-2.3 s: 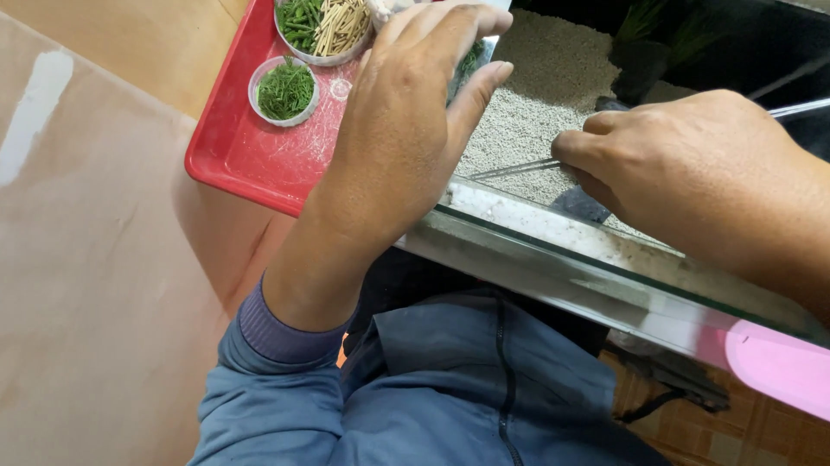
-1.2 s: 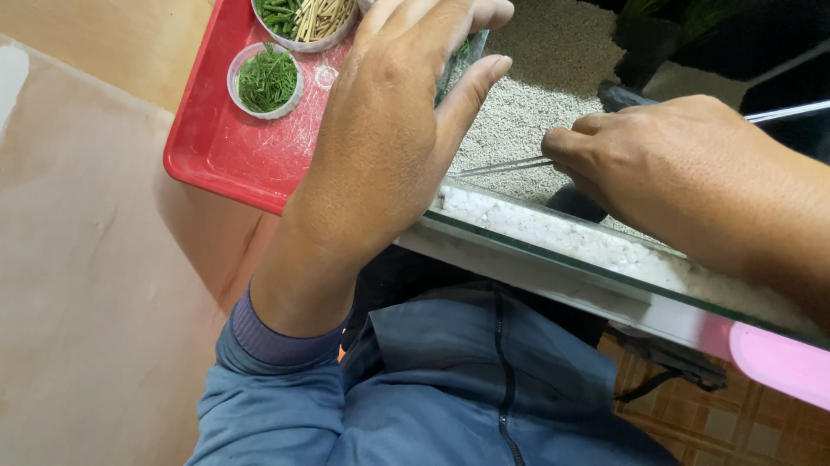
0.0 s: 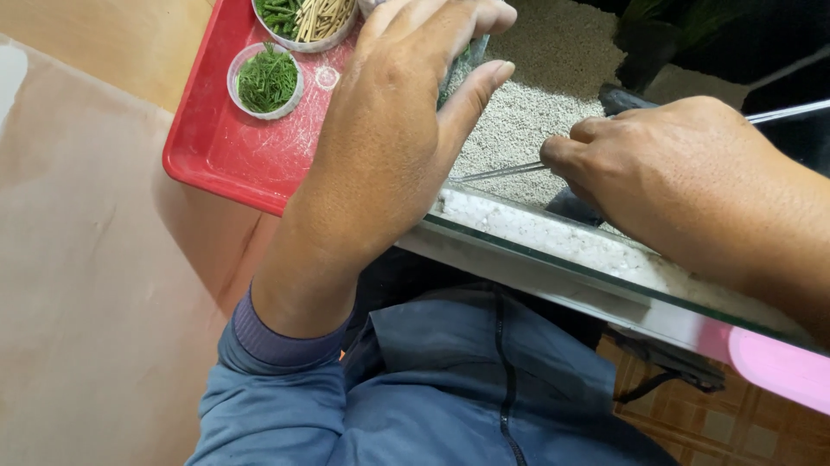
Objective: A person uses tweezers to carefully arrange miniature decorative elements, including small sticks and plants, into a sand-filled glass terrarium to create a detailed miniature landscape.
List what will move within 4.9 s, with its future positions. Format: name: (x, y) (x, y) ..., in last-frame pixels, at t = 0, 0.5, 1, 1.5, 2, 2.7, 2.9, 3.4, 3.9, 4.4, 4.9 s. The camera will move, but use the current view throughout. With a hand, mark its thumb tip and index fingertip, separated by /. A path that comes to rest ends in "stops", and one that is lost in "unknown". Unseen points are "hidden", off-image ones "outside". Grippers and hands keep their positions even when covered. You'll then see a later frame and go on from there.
long metal tweezers: (529, 167) (527, 166) (525, 167) (524, 167) (544, 166) (542, 168) (549, 164) (548, 161) (551, 158) (546, 166) (548, 167)
left hand: (504, 63)/(509, 29) (504, 67)/(509, 28) (505, 64)/(510, 27) (507, 66)/(508, 29) (506, 67)/(507, 30) (506, 64)/(487, 41) (505, 63)/(497, 30) (507, 65)/(503, 30) (510, 65)/(494, 27) (512, 66)/(509, 31) (514, 68)/(512, 36)
right hand: (576, 174)/(593, 180) (579, 172)/(592, 179) (585, 172)/(595, 182) (571, 176)/(596, 180) (581, 172)/(613, 181) (593, 177)/(618, 193) (585, 166)/(625, 182) (592, 159)/(629, 192) (588, 159)/(617, 171) (581, 164)/(622, 185) (597, 171)/(620, 187)

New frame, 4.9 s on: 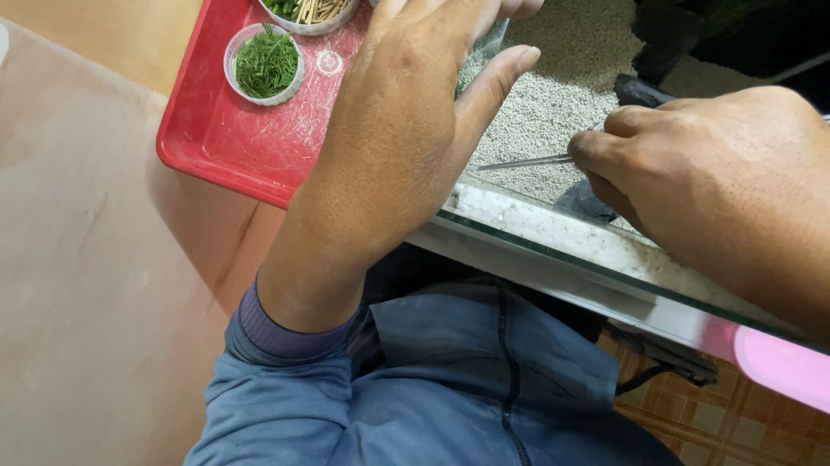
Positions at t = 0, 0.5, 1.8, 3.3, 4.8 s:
long metal tweezers: (556, 159) (559, 155) hidden (664, 139) (682, 97)
left hand: (533, 52)/(531, 17) (531, 51)/(533, 12) outside outside outside

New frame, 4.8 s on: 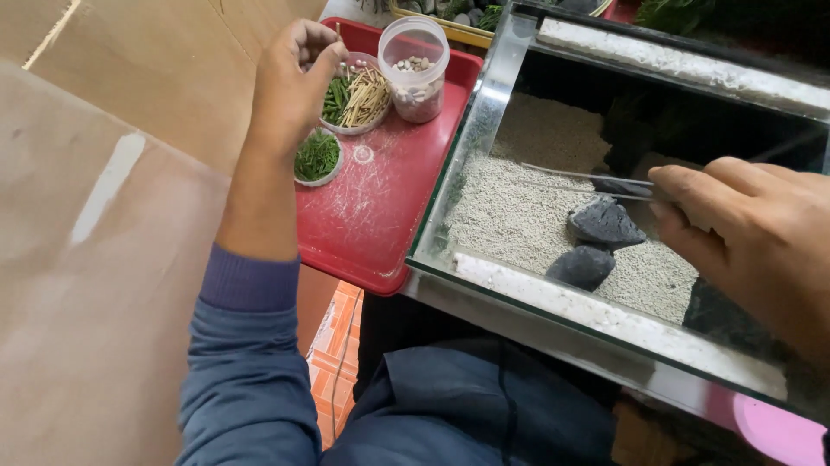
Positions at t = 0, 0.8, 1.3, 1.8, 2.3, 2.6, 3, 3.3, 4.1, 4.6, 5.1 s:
long metal tweezers: (635, 190) (625, 182) (628, 181) (633, 180) (600, 207) (547, 219) (550, 222) (544, 226) (537, 227) stops
small wooden stick: (338, 31) (501, 157) (514, 163) (511, 154) (497, 207) (470, 227) (472, 229) (470, 229) stops
left hand: (337, 47)/(339, 48) (503, 184)/(492, 174) (501, 179)/(497, 181) (501, 178)/(498, 160) (463, 227)/(492, 178) (453, 242)/(486, 189) (426, 237)/(458, 244) stops
right hand: (657, 202)/(655, 176) (656, 197)/(645, 158) (660, 194)/(650, 172) (662, 195)/(656, 172) (635, 211)/(641, 218) (637, 221)/(635, 248) (610, 230)/(612, 239) (584, 228)/(615, 253) (613, 235)/(614, 258) stops

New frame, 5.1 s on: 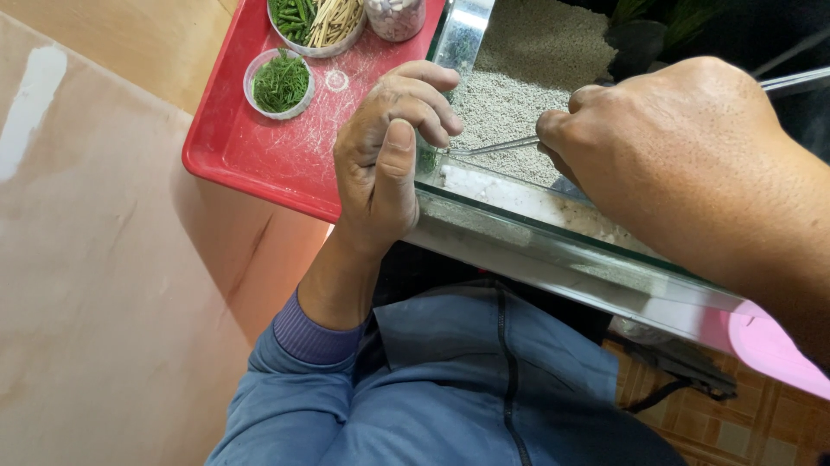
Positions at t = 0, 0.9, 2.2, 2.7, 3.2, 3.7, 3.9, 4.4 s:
long metal tweezers: (527, 141) (544, 152) (550, 124) (534, 159) (525, 159) stops
small wooden stick: (450, 153) hidden (451, 142) (449, 172) (442, 169) stops
left hand: (399, 126)/(441, 145) (352, 218)/(404, 186) (388, 164)/(404, 168) (374, 182)/(404, 179) stops
right hand: (620, 146)/(614, 169) (592, 151)/(572, 124) (563, 123)/(597, 132) (556, 156)/(600, 170) (563, 149)/(607, 185) (561, 158)/(603, 184) (581, 166)/(600, 194) (587, 172)/(600, 201)

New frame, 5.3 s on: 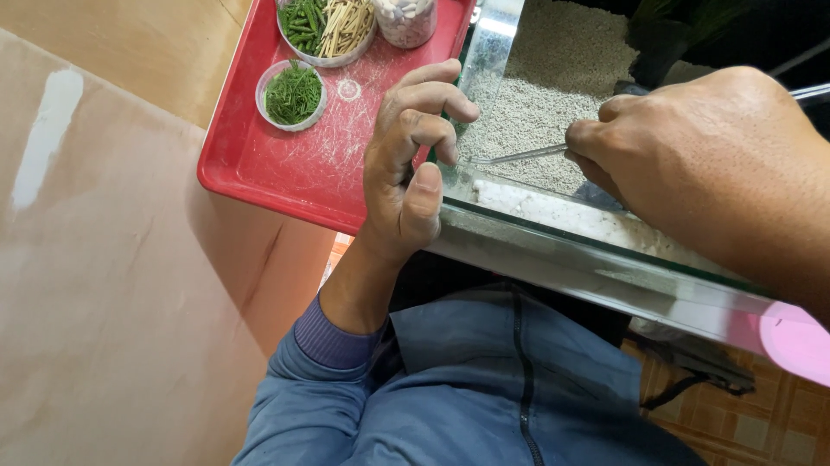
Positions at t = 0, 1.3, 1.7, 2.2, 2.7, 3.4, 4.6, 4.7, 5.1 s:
long metal tweezers: (554, 149) (550, 151) (551, 151) (550, 152) (549, 150) (559, 141) (558, 146) (557, 144) (575, 146)
right hand: (599, 146)/(631, 177) (608, 161)/(625, 173) (612, 156)/(627, 173) (617, 154)/(633, 176) (594, 149)/(622, 169) (610, 140)/(641, 172) (618, 149)/(638, 177) (620, 148)/(641, 178) (606, 142)/(660, 178)

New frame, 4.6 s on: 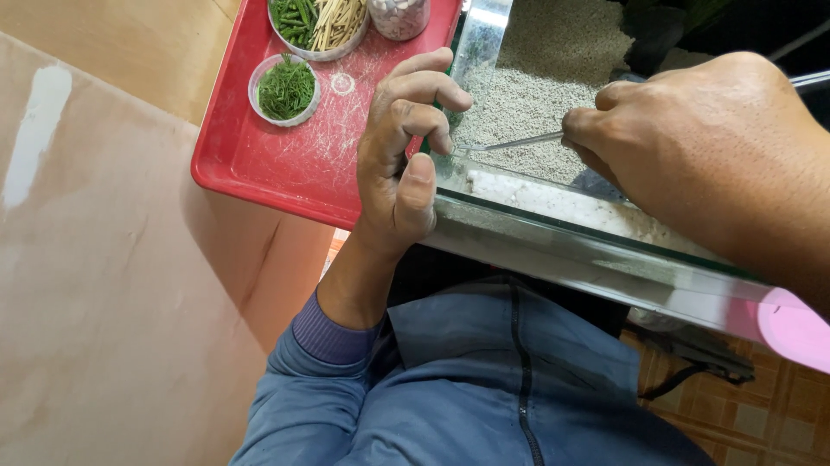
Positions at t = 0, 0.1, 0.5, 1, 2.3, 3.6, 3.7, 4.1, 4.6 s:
long metal tweezers: (550, 136) (548, 134) (567, 135) (560, 136) (562, 138) (558, 138) (562, 129) (549, 123) (537, 125)
right hand: (610, 138)/(631, 166) (612, 137)/(633, 167) (597, 131)/(652, 167) (600, 135)/(642, 164) (581, 131)/(640, 161) (582, 130)/(630, 155) (587, 127)/(634, 152) (574, 124)/(614, 134) (556, 127)/(599, 136)

